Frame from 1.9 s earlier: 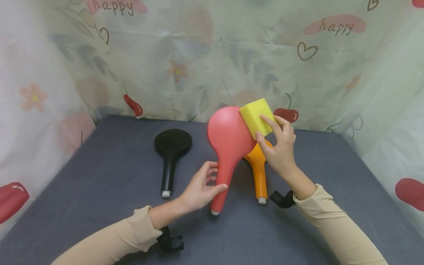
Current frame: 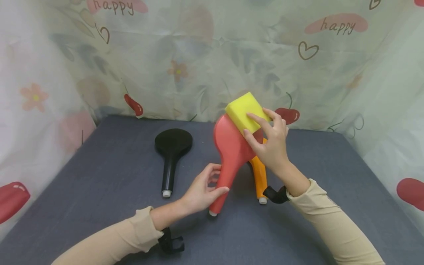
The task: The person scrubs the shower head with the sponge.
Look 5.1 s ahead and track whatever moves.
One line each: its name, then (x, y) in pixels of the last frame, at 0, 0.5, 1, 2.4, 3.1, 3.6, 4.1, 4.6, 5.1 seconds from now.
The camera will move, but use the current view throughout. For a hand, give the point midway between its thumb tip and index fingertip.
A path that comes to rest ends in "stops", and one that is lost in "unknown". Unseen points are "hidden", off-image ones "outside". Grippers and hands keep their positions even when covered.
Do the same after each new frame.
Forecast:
pink shower head: (233, 152) (233, 151) (232, 153) (228, 159) (227, 150) (222, 149) stops
yellow sponge: (247, 114) (245, 117) (240, 124) (239, 140) (253, 134) (247, 140) (247, 137) (256, 130) (243, 140)
left hand: (227, 177) (227, 177) (227, 177) (225, 175) (223, 173) (222, 170) stops
right hand: (245, 125) (243, 129) (239, 136) (240, 152) (251, 146) (248, 150) (248, 148) (256, 143) (247, 151)

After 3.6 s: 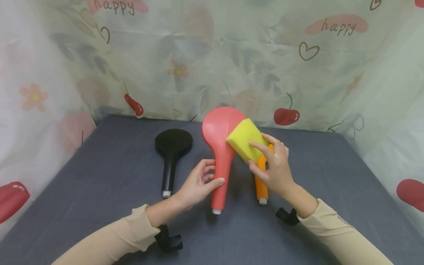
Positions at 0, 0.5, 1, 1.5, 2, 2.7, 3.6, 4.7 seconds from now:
pink shower head: (223, 149) (223, 150) (226, 151) (224, 150) (227, 151) (230, 152) (231, 152) (230, 148)
yellow sponge: (247, 141) (248, 137) (256, 131) (244, 140) (258, 126) (262, 123) (265, 121) (268, 124)
right hand: (249, 151) (248, 149) (256, 144) (247, 151) (259, 136) (264, 130) (267, 126) (276, 124)

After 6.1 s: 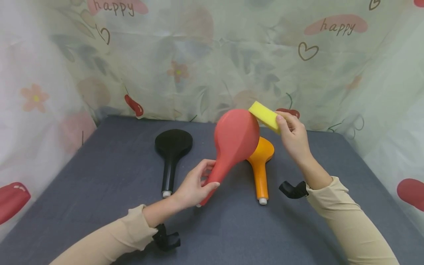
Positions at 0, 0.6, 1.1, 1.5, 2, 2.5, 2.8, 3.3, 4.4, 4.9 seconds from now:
pink shower head: (231, 149) (235, 151) (238, 152) (238, 154) (239, 155) (237, 156) (229, 164) (221, 174) (235, 156) (228, 148)
yellow sponge: (265, 116) (264, 113) (261, 112) (248, 116) (247, 116) (241, 120) (230, 136) (224, 148) (249, 120) (262, 123)
right hand: (273, 116) (268, 112) (263, 112) (251, 118) (247, 120) (238, 132) (230, 147) (224, 161) (249, 131) (263, 132)

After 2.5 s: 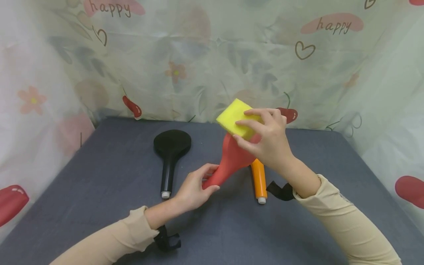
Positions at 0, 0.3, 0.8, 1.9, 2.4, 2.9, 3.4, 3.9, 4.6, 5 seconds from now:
pink shower head: (235, 156) (227, 164) (219, 174) (233, 155) (226, 148) (221, 146) (220, 146) (222, 147) (222, 157) (225, 160)
yellow sponge: (238, 119) (227, 135) (222, 147) (247, 119) (259, 122) (248, 133) (255, 134) (254, 136) (244, 134) (239, 134)
left hand: (220, 176) (219, 176) (220, 176) (219, 176) (217, 170) (215, 167) (215, 167) (218, 167) (226, 181) (225, 178)
right hand: (236, 132) (228, 147) (222, 161) (247, 131) (261, 131) (249, 144) (255, 143) (254, 145) (245, 145) (241, 143)

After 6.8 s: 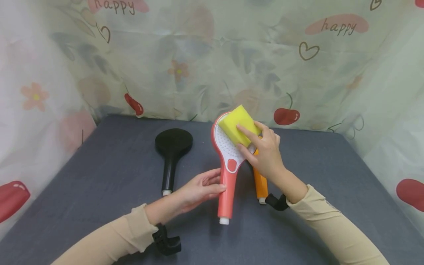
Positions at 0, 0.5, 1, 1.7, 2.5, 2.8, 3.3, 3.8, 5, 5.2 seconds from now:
pink shower head: (231, 153) (230, 153) (228, 155) (227, 151) (225, 149) (224, 149) (223, 150) (217, 145) stops
yellow sponge: (239, 127) (236, 129) (233, 136) (243, 132) (246, 137) (245, 140) (247, 139) (236, 155) (231, 163) (231, 163)
left hand: (226, 176) (225, 176) (226, 175) (225, 173) (222, 172) (222, 172) (222, 168) (219, 161) (208, 148) (207, 148)
right hand: (237, 138) (235, 140) (233, 147) (242, 141) (245, 147) (246, 149) (247, 148) (237, 164) (233, 172) (233, 172)

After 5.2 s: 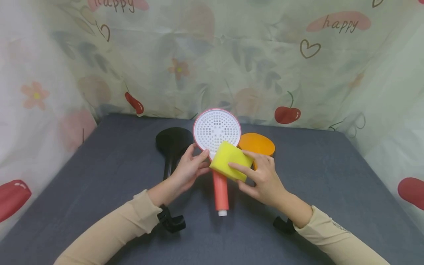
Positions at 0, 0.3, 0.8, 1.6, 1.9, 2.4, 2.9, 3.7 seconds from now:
pink shower head: (215, 145) (216, 143) (216, 141) (215, 142) (215, 140) (211, 137) stops
yellow sponge: (231, 162) (230, 160) (223, 175) (220, 189) (227, 167) (224, 185) (228, 164) (230, 165)
left hand: (207, 147) (207, 144) (205, 140) (203, 138) (203, 137) (201, 135) (202, 140) (203, 138)
right hand: (233, 170) (232, 170) (227, 185) (225, 197) (230, 179) (229, 193) (234, 175) (234, 175)

